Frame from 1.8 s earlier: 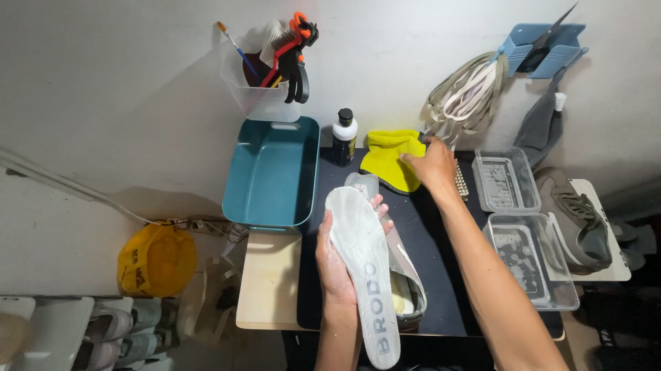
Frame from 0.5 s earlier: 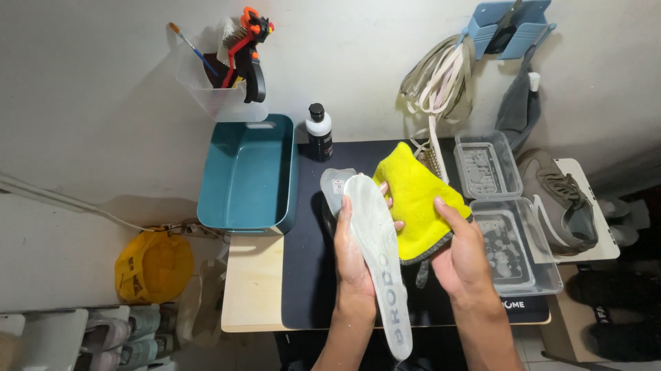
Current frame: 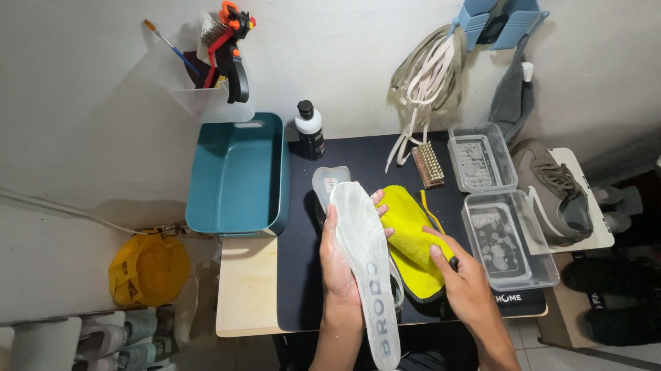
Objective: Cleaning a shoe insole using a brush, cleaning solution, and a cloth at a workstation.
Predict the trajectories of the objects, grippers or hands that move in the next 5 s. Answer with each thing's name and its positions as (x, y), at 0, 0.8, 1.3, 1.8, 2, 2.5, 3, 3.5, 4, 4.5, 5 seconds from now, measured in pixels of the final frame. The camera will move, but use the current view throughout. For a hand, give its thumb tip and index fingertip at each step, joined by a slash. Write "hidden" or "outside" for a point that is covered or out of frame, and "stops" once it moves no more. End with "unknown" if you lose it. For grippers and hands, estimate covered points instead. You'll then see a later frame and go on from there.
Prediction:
grey BRODO insole: (369, 268) (364, 270) (378, 270) (386, 284) (367, 234) (367, 252) (394, 295) (355, 225) (366, 242) (401, 254) (384, 251)
yellow and grey microfiber cloth: (415, 243) (436, 227) (431, 212) (383, 226) (386, 258) (494, 215) (371, 207) (385, 257) (467, 222) (442, 232) (452, 209)
left hand: (330, 206)/(358, 185) (326, 208)/(360, 190) (345, 202)/(373, 191) (338, 199)/(354, 175) (325, 197)/(349, 168) (319, 193)/(357, 159) (360, 202)/(358, 174) (302, 192)/(320, 162) (306, 188)/(347, 159) (341, 199)/(396, 185) (341, 199)/(382, 184)
right hand: (432, 246)/(421, 230) (449, 233)/(462, 187) (427, 204)/(440, 175) (377, 269)/(354, 229) (392, 309)/(358, 272) (551, 204)/(526, 164) (354, 246)/(339, 204) (402, 305)/(363, 283) (515, 217)/(492, 179) (416, 230)/(427, 216) (467, 196)/(473, 174)

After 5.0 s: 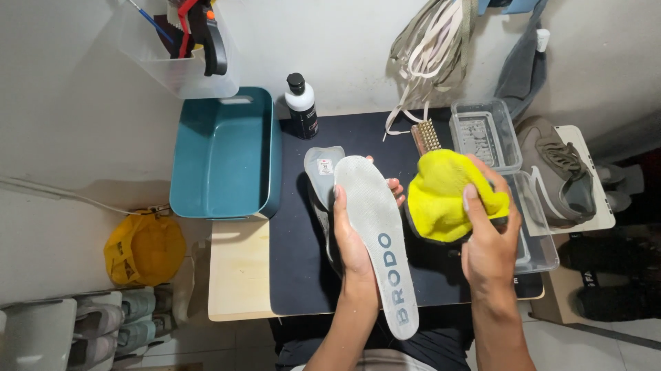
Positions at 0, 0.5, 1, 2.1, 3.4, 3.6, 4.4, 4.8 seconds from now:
grey BRODO insole: (379, 239) (364, 213) (356, 207) (397, 270) (404, 229) (392, 236) (342, 195) (398, 218)
yellow and grey microfiber cloth: (452, 196) (379, 203) (395, 247) (388, 173) (447, 163) (403, 168) (442, 260) (466, 175)
left hand: (332, 184)/(377, 167) (335, 176)/(357, 156) (298, 167)/(326, 145) (379, 183)/(391, 167) (394, 203)/(403, 178) (378, 198)/(392, 183) (307, 183)/(328, 162) (397, 208)/(413, 190)
right hand: (469, 182)/(476, 157) (375, 246)/(356, 210) (413, 289)/(385, 259) (419, 210)/(424, 175) (432, 192)/(437, 151) (394, 205)/(386, 169) (472, 278)/(446, 259) (475, 191)/(482, 150)

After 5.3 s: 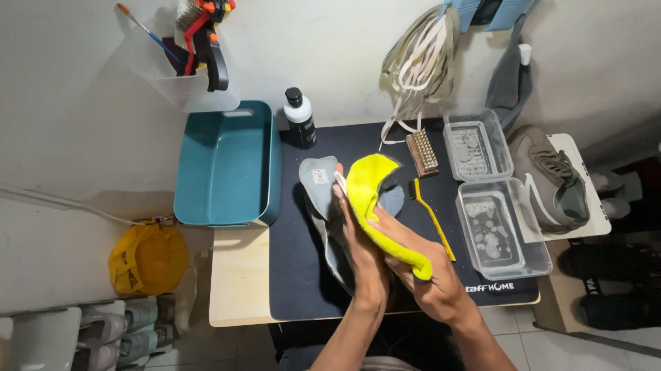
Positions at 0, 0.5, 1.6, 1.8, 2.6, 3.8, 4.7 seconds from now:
grey BRODO insole: (345, 191) (420, 210) (397, 258) (393, 264) (366, 171) (331, 178) (331, 178)
yellow and grey microfiber cloth: (377, 208) (466, 204) (400, 198) (425, 191) (409, 196) (344, 224) (356, 199)
left hand: (344, 192)/(343, 170) (368, 185)/(369, 177) (383, 228)/(392, 217) (381, 234)/(395, 217) (261, 197)/(301, 169) (292, 228)/(311, 174) (350, 204)/(371, 189)
right hand: (383, 254)/(366, 223) (422, 225)/(431, 214) (393, 212)/(385, 189) (414, 195)/(417, 182) (377, 198)/(397, 179) (360, 257)/(342, 231) (362, 238)/(343, 206)

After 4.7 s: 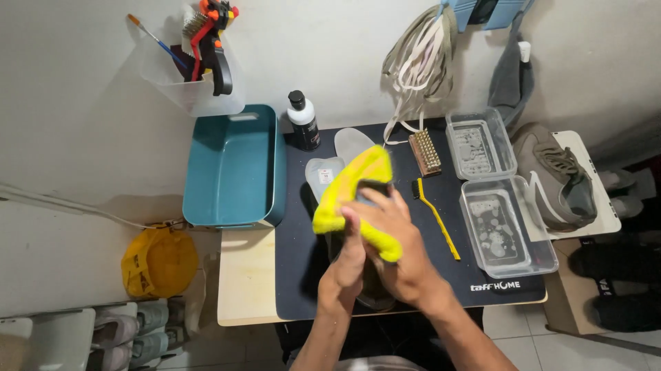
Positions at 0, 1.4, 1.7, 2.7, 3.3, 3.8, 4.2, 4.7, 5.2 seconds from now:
yellow and grey microfiber cloth: (356, 198) (279, 240) (278, 271) (427, 212) (408, 226) (433, 238) (398, 235) (439, 214) (389, 235)
left hand: (350, 203)/(373, 189) (223, 355)/(218, 251) (197, 239)/(222, 180) (268, 213)/(321, 147) (392, 242)/(402, 184) (419, 278)/(404, 209) (346, 290)/(350, 198) (274, 287)/(343, 200) (277, 256)/(330, 193)
right hand: (362, 236)/(343, 205) (297, 288)/(260, 248) (304, 317)/(266, 296) (480, 219)/(445, 192) (386, 252)/(386, 216) (415, 233)/(420, 239) (397, 253)/(394, 215) (468, 208)/(450, 194) (447, 228)/(403, 211)

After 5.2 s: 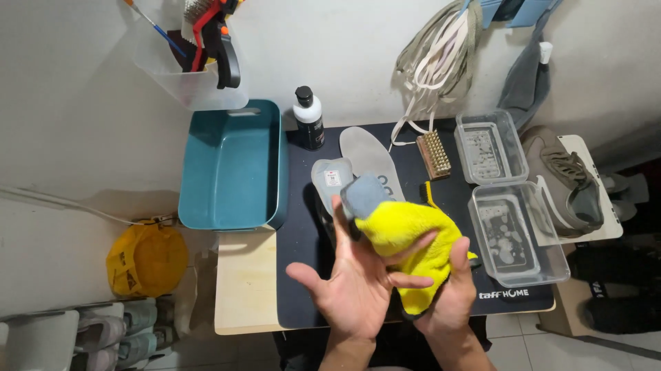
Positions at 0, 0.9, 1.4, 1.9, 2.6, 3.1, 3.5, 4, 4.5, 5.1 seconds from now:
yellow and grey microfiber cloth: (408, 242) (491, 276) (465, 267) (528, 269) (439, 244) (433, 266) (449, 226) (340, 243) (331, 295) (362, 277)
left hand: (291, 265)/(344, 196) (475, 338)/(420, 220) (517, 324)/(507, 253) (563, 337)/(591, 304) (435, 277)/(402, 206) (271, 197)/(339, 147) (297, 215)/(373, 164) (293, 248)/(302, 184) (252, 268)/(311, 276) (264, 244)/(283, 227)
right hand: (473, 237)/(423, 217) (535, 241)/(518, 269) (470, 239)/(520, 258) (577, 281)/(612, 319) (473, 289)/(434, 265) (514, 271)/(458, 239) (470, 269)/(425, 217) (363, 302)/(322, 271) (333, 312)/(303, 283) (408, 276)/(368, 254)

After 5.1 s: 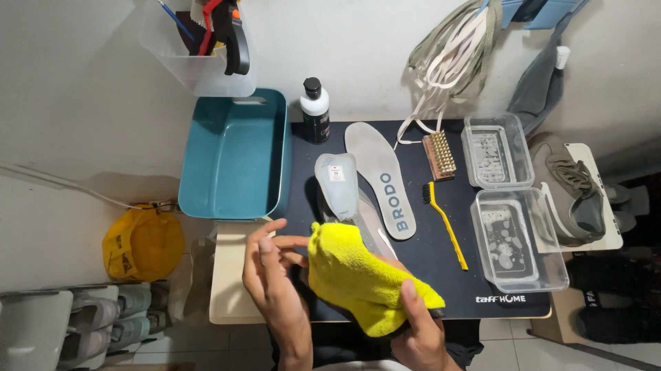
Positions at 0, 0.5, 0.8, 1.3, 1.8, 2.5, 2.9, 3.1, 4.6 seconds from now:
yellow and grey microfiber cloth: (362, 278) (330, 333) (342, 347) (410, 281) (335, 279) (507, 237) (493, 246) (480, 256) (407, 214)
left hand: (264, 239)/(284, 223) (315, 306)/(315, 242) (337, 306)/(345, 255) outside/(253, 244) (302, 304)/(291, 220) (402, 176)/(391, 156) (418, 181)/(424, 167) (455, 245)/(435, 153) (363, 168)/(358, 169)
right hand: (409, 280)/(369, 255) (308, 326)/(318, 333) (309, 335)/(320, 350) (462, 270)/(419, 245) (343, 348)/(313, 285) (536, 263)/(554, 226) (538, 253)/(531, 227) (539, 248)/(516, 223) (495, 277)/(458, 239)

